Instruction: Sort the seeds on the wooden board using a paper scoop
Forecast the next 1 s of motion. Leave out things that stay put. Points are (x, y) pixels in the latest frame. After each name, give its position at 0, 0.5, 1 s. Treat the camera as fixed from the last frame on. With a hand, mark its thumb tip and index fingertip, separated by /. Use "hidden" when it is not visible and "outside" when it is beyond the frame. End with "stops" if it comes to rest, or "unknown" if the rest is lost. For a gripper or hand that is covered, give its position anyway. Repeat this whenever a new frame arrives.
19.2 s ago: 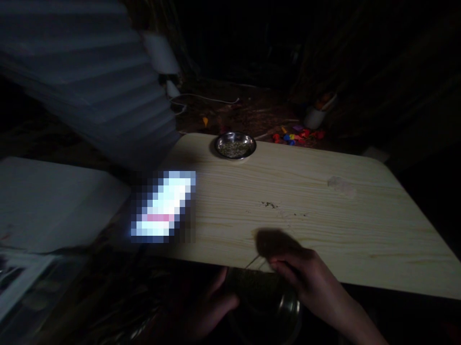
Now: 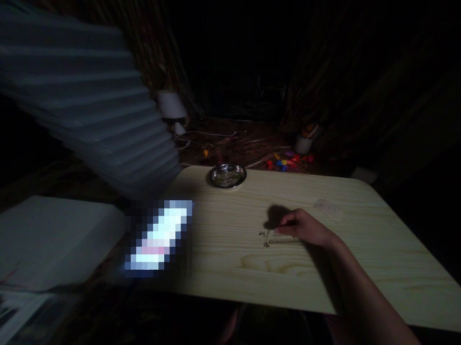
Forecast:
small translucent scoop: (277, 237) (278, 252) (279, 247)
right hand: (277, 232)/(282, 236) (283, 249)/(284, 255) (285, 244)/(285, 249)

